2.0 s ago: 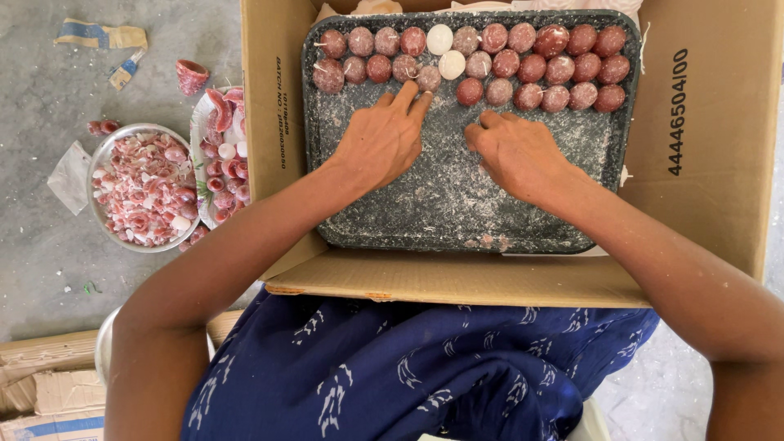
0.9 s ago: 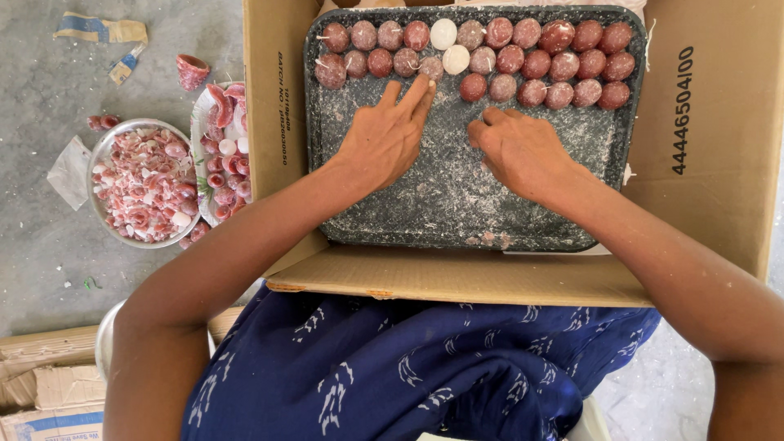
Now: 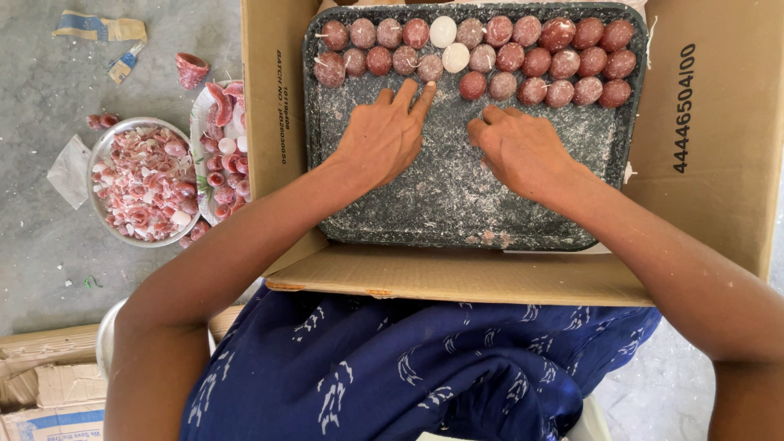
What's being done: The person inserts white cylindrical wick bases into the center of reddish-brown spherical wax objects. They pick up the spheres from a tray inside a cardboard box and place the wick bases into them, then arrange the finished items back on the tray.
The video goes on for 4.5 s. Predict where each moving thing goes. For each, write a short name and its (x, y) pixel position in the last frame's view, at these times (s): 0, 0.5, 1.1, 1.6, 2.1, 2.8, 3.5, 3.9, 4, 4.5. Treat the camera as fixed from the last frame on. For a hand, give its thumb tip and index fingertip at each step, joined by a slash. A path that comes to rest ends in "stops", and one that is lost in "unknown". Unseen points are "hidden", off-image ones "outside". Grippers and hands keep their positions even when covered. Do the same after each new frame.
left hand: (411, 135)/(426, 81) (414, 127)/(422, 77) (414, 128)/(425, 78) (412, 125)/(424, 71) (406, 140)/(423, 75) (412, 134)/(422, 79) (419, 100)/(420, 47) (183, 10)/(182, 32) (166, 40)/(171, 55) (237, 165)/(225, 160)
right hand: (489, 149)/(480, 139) (489, 151)/(481, 139) (489, 153)/(481, 140) (489, 151)/(481, 140) (490, 160)/(481, 140) (488, 149)/(471, 108) (484, 200)/(468, 108) (480, 203)/(461, 113) stops

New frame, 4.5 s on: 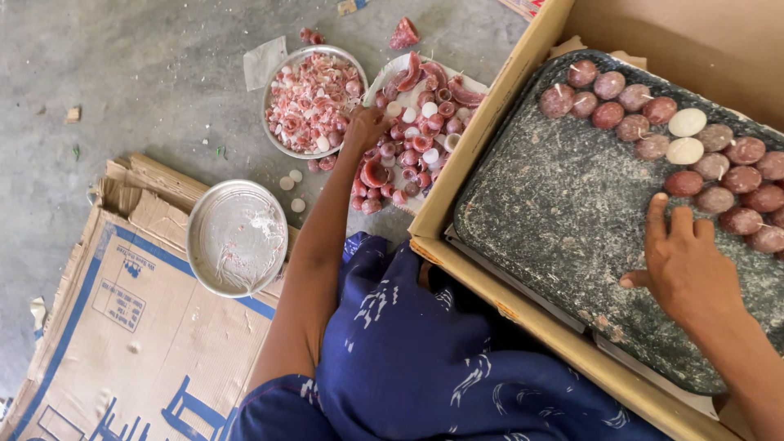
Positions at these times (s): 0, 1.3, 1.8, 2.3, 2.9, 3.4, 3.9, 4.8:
left hand: (390, 122)/(380, 111) (387, 118)/(383, 109) (344, 95)/(350, 102) (365, 121)/(360, 118) (352, 122)/(352, 116) (387, 131)/(384, 119) (374, 108)/(382, 109) (388, 149)/(387, 135)

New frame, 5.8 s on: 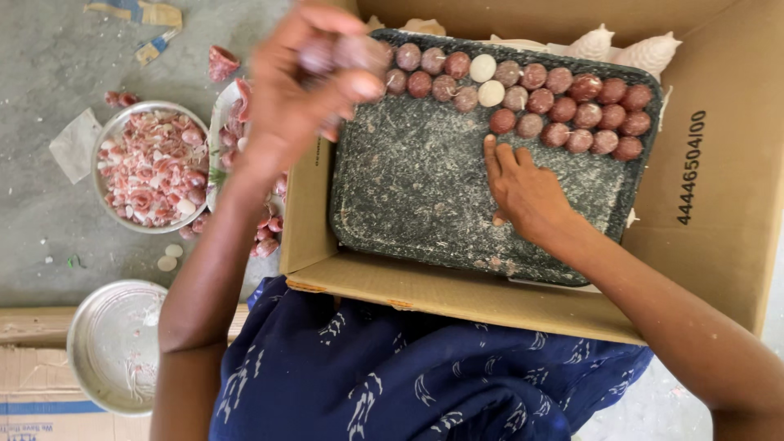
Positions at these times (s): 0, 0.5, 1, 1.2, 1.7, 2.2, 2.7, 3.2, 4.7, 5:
reddish-brown wax dome: (361, 55) (487, 126) (491, 131) (493, 133) (499, 135) (505, 133) (638, 73) (623, 169) hidden (637, 168)
reddish-brown wax dome: (316, 54) (444, 155) (449, 129) (455, 131) (455, 133) (453, 127) (443, 124) (446, 137) (473, 146) (479, 160)
wide reddish-brown wax dome: hidden hidden hidden hidden hidden hidden hidden (429, 166) (444, 169) (449, 176)
left hand: (369, 80)/(357, 44) (475, 112)/(494, 110) (485, 147)/(474, 123) (482, 153)/(474, 125) (477, 154)/(473, 125) (476, 147)/(474, 120) (455, 135)/(457, 126) (447, 141)/(460, 134) (477, 132)/(472, 141) (483, 142)/(469, 153)
right hand: (499, 221)/(493, 136) (502, 219)/(495, 138) (492, 169)/(484, 146) (506, 137)/(480, 129) (502, 137)/(490, 126) (510, 140)/(498, 117) (622, 94)/(633, 62) (610, 174)/(623, 161) (587, 177)/(601, 153) (498, 187)/(508, 143)

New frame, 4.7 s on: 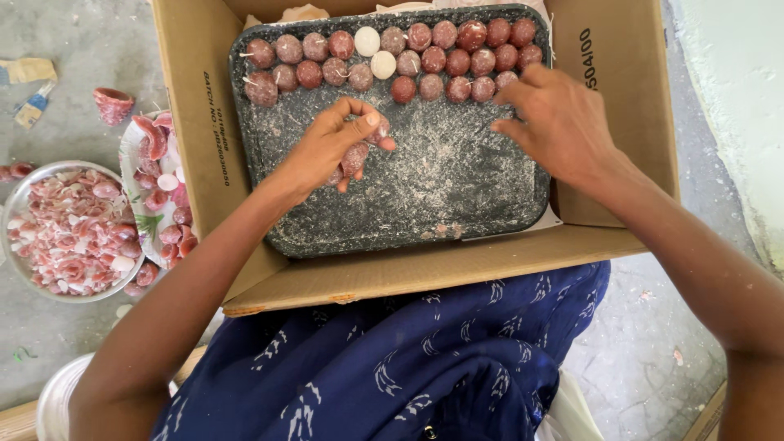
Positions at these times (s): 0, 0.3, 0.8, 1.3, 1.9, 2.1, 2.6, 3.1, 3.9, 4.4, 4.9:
reddish-brown wax dome: (376, 127) (386, 140) (454, 99) (506, 109) (506, 110) (503, 109) (497, 105) hidden hidden hidden (502, 111)
wide reddish-brown wax dome: (354, 158) (361, 165) hidden hidden (371, 153) (410, 156) (419, 149) (417, 139) (475, 120) stops
left hand: (373, 113)/(376, 123) (382, 121)/(376, 135) (392, 174)/(378, 161) (385, 180)/(362, 172) (375, 163)/(389, 145) (417, 173)/(419, 145) (420, 149)/(429, 137) (410, 140)/(411, 136) (414, 176)/(422, 179) (426, 186)/(419, 161) (426, 179)/(415, 154)
right hand: (495, 130)/(501, 103) (407, 164)/(405, 117) (452, 118)/(454, 95) (507, 122)/(514, 101) (508, 122)/(510, 108) (507, 122)/(507, 106) (485, 128)/(491, 109) (428, 161)/(414, 123) (485, 132)/(475, 108) (481, 125)/(474, 106) (434, 179)/(412, 144)

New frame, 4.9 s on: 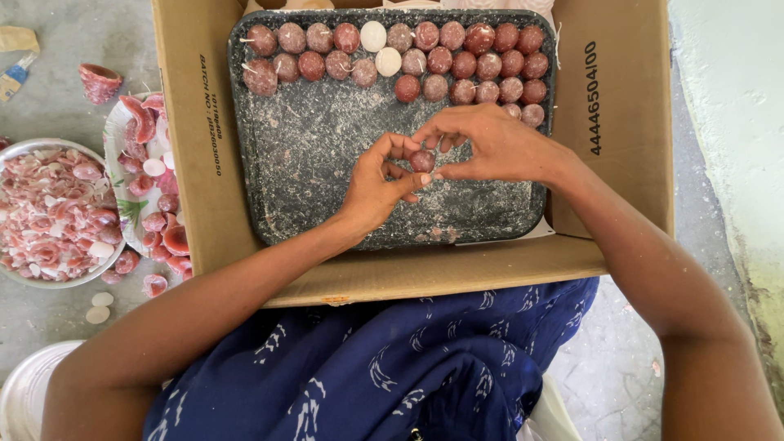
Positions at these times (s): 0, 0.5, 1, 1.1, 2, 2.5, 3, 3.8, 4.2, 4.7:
small reddish-brown wax dome: (421, 160) (464, 98) (462, 116) (461, 116) (459, 115) (459, 115) (458, 116) stops
left hand: (430, 177)/(419, 152) (420, 159)/(414, 142) (418, 159)/(418, 147) (418, 158)/(418, 147) (417, 156)/(419, 149) (416, 156)/(418, 149) (415, 158)/(418, 149) (397, 157)/(396, 123) (360, 87)/(345, 45) outside
right hand: (440, 178)/(420, 142) (465, 122)/(463, 96) (466, 130)/(466, 111) (466, 130)/(465, 110) (492, 137)/(493, 104) (476, 137)/(473, 103) (458, 127)/(461, 117) (435, 168)/(426, 157) (440, 180)/(429, 166) (446, 181)/(431, 169)

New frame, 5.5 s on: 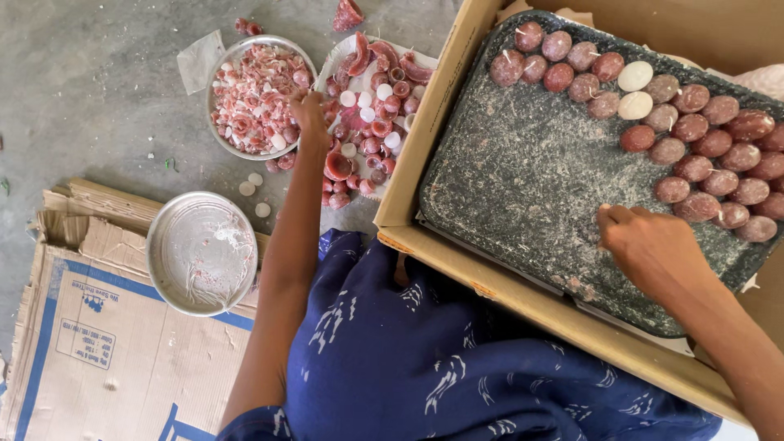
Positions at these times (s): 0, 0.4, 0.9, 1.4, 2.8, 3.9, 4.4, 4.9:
large red wax cup: (337, 165) (337, 165) (337, 165) (337, 165) (334, 142) (321, 136) (319, 133) hidden
left hand: (321, 97)/(308, 93) (371, 122)/(367, 120) (392, 153)/(373, 124) (300, 117)/(301, 110) (331, 138)/(345, 131) (305, 112)/(318, 110) (307, 105)/(319, 113) (335, 155)/(340, 137)
right hand: (616, 235)/(614, 224) (602, 247)/(616, 231) (600, 249)/(617, 229) (598, 247)/(613, 226) (598, 246)/(612, 225) stops

